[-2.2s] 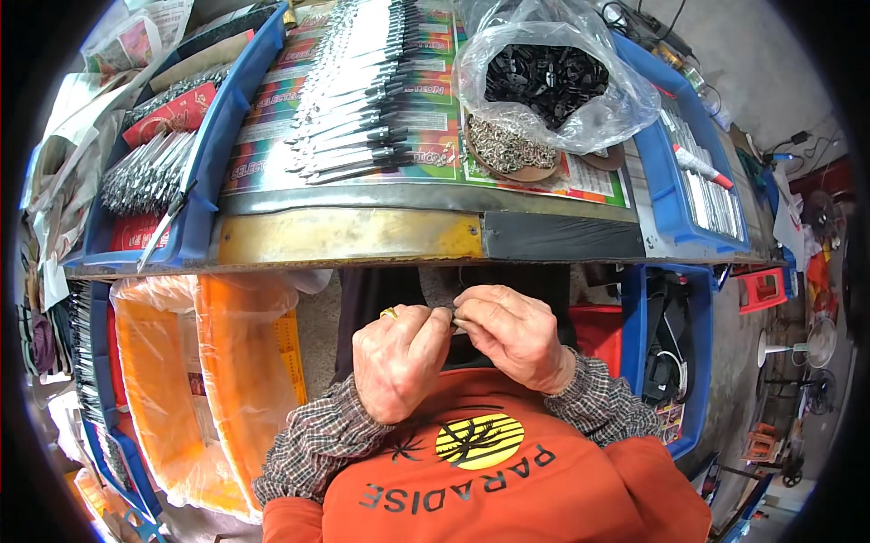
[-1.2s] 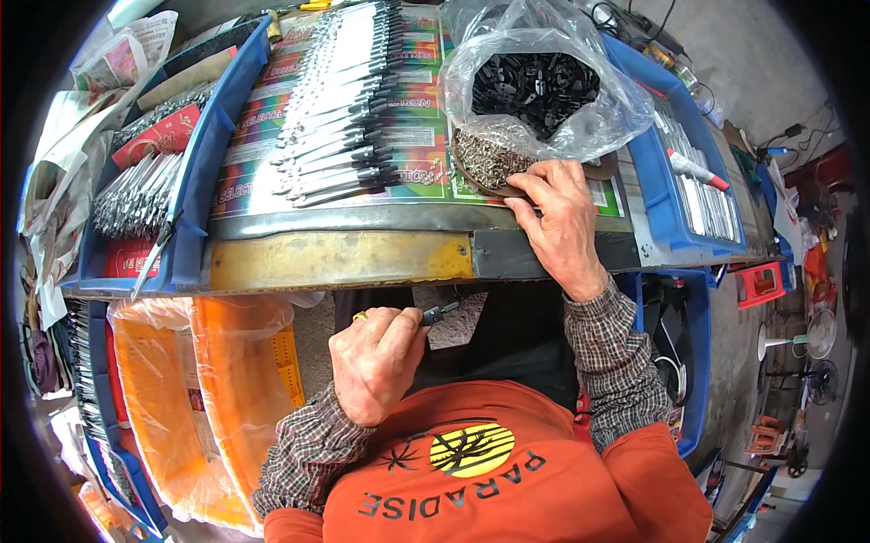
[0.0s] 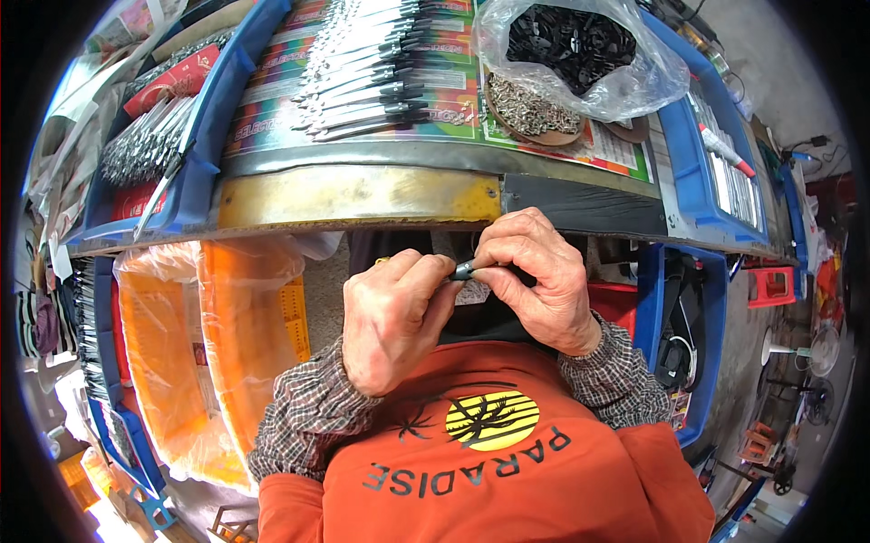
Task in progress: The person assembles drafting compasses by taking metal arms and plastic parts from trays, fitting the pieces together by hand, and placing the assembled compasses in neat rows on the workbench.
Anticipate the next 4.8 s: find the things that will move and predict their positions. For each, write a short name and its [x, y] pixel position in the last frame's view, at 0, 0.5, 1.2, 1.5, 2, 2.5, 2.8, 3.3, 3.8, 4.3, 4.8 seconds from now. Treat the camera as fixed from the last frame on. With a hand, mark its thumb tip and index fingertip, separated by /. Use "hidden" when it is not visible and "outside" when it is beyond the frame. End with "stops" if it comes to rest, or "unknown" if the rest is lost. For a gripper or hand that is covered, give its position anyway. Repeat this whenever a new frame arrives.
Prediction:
silver compass with black head: [451, 274] [450, 272] [371, 158] [383, 143] [390, 131] [389, 128] [365, 135] stops
silver compass with black head: [162, 191] [162, 191] [162, 191] [162, 191] [162, 191] [162, 191] [162, 191] [170, 176] [229, 195] [428, 261] [434, 279]
left hand: [452, 288]/[447, 273] [445, 289]/[447, 268] [371, 176]/[373, 157] [370, 152]/[379, 136] [381, 142]/[388, 130] [381, 139]/[389, 131] [372, 152]/[383, 136] [183, 180]/[171, 162] [243, 207]/[225, 195] [436, 253]/[429, 239] [435, 277]/[434, 259]
right hand: [477, 275]/[486, 260] [480, 277]/[478, 261] [502, 218]/[503, 200] [500, 222]/[502, 203] [498, 222]/[500, 204] [496, 219]/[498, 203] [504, 215]/[502, 203] [496, 211]/[495, 199] [495, 230]/[493, 219] [437, 312]/[437, 305] [444, 312]/[445, 318]

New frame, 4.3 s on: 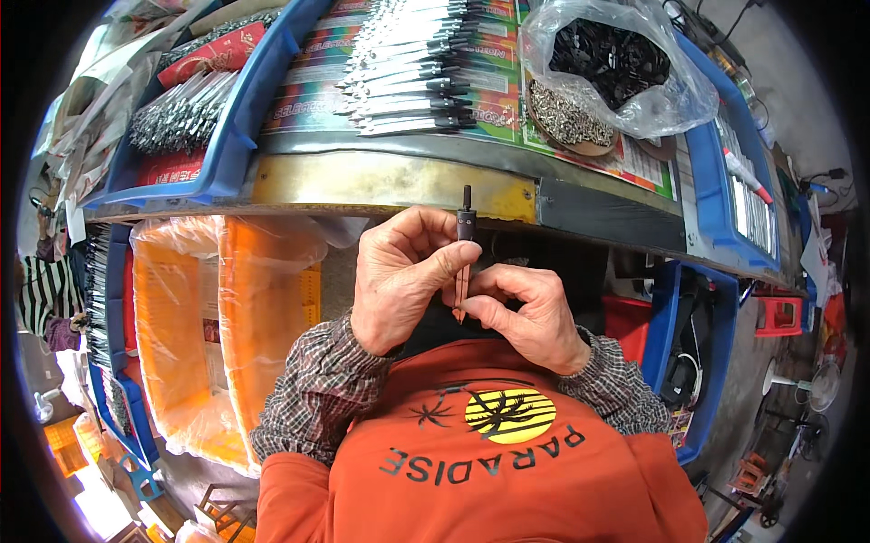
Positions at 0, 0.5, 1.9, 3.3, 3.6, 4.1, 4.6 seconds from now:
silver compass with black head: [464, 255] [466, 274] [462, 291] [459, 287] [459, 285] [456, 283] [378, 220]
left hand: [472, 248]/[465, 234] [468, 271]/[467, 255] [458, 287]/[458, 271] [455, 291]/[450, 271] [457, 295]/[466, 282] [453, 297]/[462, 287] [384, 237]/[388, 232]
right hand: [466, 306]/[466, 300] [471, 307]/[471, 313] [472, 320]/[479, 326] [479, 317]/[481, 321] [479, 319]/[480, 321] [476, 317]/[480, 320] [472, 312]/[470, 317]

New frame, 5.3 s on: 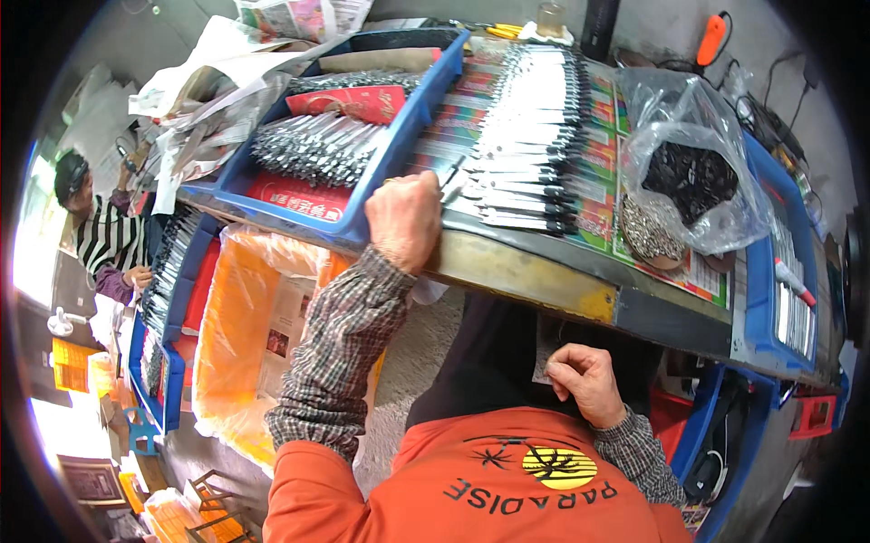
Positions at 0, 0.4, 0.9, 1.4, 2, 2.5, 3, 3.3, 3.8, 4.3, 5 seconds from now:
metal compass arm with lead holder: hidden hidden hidden hidden hidden hidden hidden hidden [336, 110] [421, 168] [485, 233]
left hand: [436, 192]/[428, 190] [430, 194]/[429, 185] [399, 190]/[397, 180] [427, 198]/[424, 191] [367, 133]/[369, 130] [332, 119]/[332, 120] [327, 118]/[335, 112] [314, 116]/[316, 113] [332, 122]/[340, 106] [422, 179]/[422, 171] [486, 244]/[487, 238]
right hand: [548, 364]/[547, 372] [549, 362]/[547, 372] [541, 360]/[540, 368] [545, 360]/[544, 368] [546, 358]/[543, 365] [545, 357]/[542, 364] [562, 355]/[560, 361] [645, 353]/[648, 351] [788, 295]/[788, 288] [777, 290]/[777, 274] [773, 289]/[778, 280]

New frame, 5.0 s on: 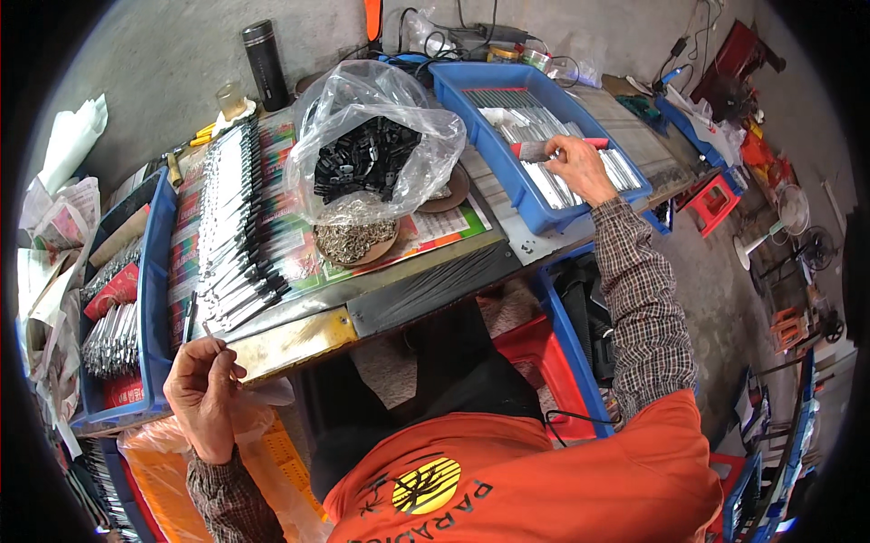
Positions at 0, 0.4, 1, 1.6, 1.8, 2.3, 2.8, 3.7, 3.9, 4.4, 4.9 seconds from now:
metal compass arm with lead holder: [217, 346] [230, 361] [326, 380] [345, 390] [346, 386] [348, 386] [350, 385] [267, 297] [268, 285] [320, 373] [322, 338]
metal compass arm with needle: [557, 157] [556, 159] [457, 274] [355, 386] [354, 385] [358, 384] [359, 383] [281, 288] [281, 278] [326, 375] [328, 339]
left hand: [225, 353]/[221, 348] [235, 361]/[233, 359] [325, 374]/[325, 361] [339, 384]/[344, 374] [343, 384]/[348, 374] [346, 385]/[351, 375] [347, 387]/[351, 375] [263, 286]/[270, 275] [264, 274]/[273, 266] [331, 361]/[335, 346] [334, 339]/[323, 328]
right hand: [549, 167]/[551, 155] [554, 165]/[559, 157] [449, 285]/[448, 278] [356, 396]/[331, 355] [355, 394]/[332, 354] [360, 394]/[336, 352] [361, 396]/[337, 355] [277, 303]/[259, 249] [275, 294]/[259, 243] [327, 348]/[321, 345] [333, 321]/[328, 315]

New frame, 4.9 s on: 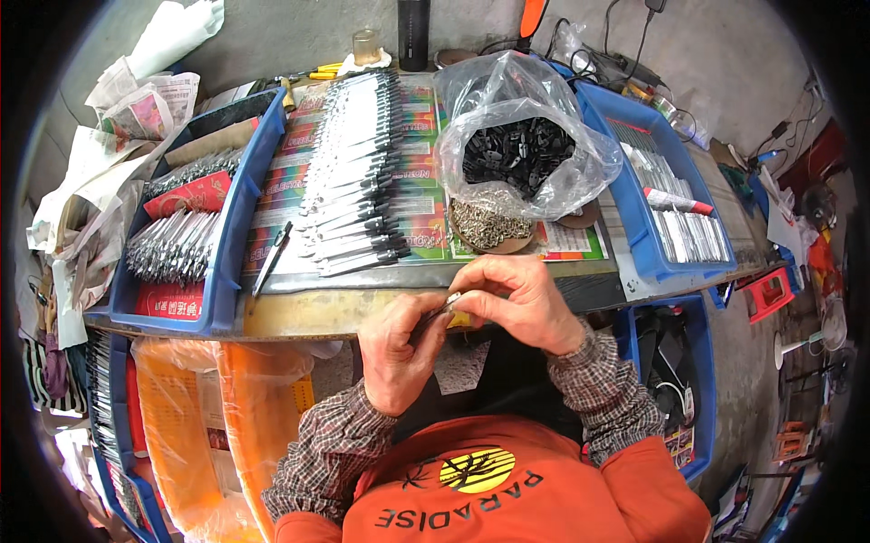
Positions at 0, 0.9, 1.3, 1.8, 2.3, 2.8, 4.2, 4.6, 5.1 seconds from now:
metal compass arm with lead holder: [438, 314] [418, 320] [417, 335] [443, 365] [440, 380] [443, 386] [446, 396] stops
metal compass arm with needle: [443, 316] [423, 324] [421, 339] [447, 368] [444, 383] [447, 389] [449, 398] stops
black plastic compass head: hidden hidden [510, 201] [484, 337] [468, 364] [465, 375] [463, 388] [466, 399] [463, 396]
left hand: [446, 318]/[441, 303] [423, 324]/[421, 314] [417, 341]/[416, 331] [445, 373]/[448, 359] [447, 383]/[449, 368] [446, 392]/[449, 381] [446, 401]/[446, 389] [453, 410]/[451, 399] [450, 407]/[447, 395]
right hand: [459, 301]/[453, 293] [504, 157]/[515, 152] [508, 215]/[504, 193] [489, 346]/[483, 321] [477, 367]/[468, 350] [474, 380]/[465, 361] [466, 393]/[460, 381] [471, 402]/[465, 390] [471, 399]/[463, 386]

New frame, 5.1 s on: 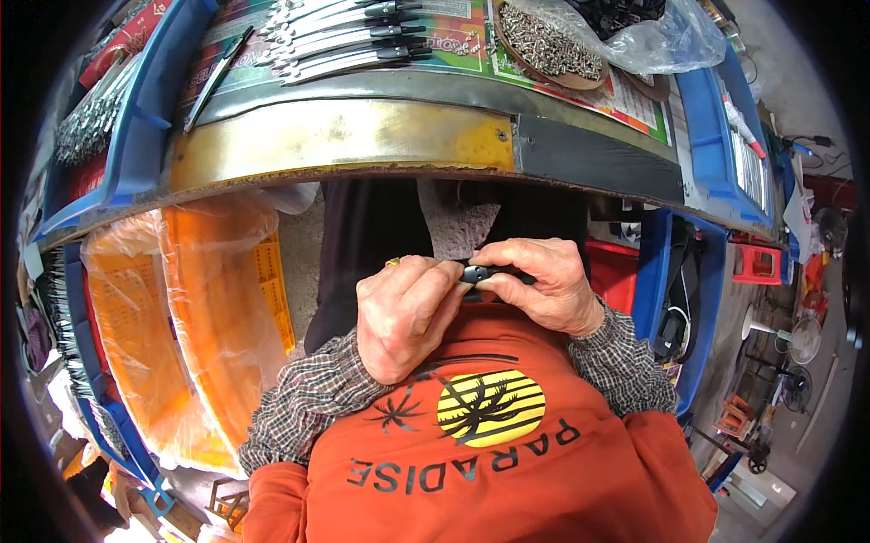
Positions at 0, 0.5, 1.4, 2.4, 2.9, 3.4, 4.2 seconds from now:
black plastic compass head: [476, 273] [474, 269] [453, 197] [459, 205] [482, 236] [482, 248] [473, 245]
right hand: [486, 278]/[479, 260] [482, 275]/[474, 257] [573, 103]/[576, 79] [572, 109]/[581, 103] [503, 228]/[512, 214] [503, 242]/[512, 229] [495, 267]/[494, 233]

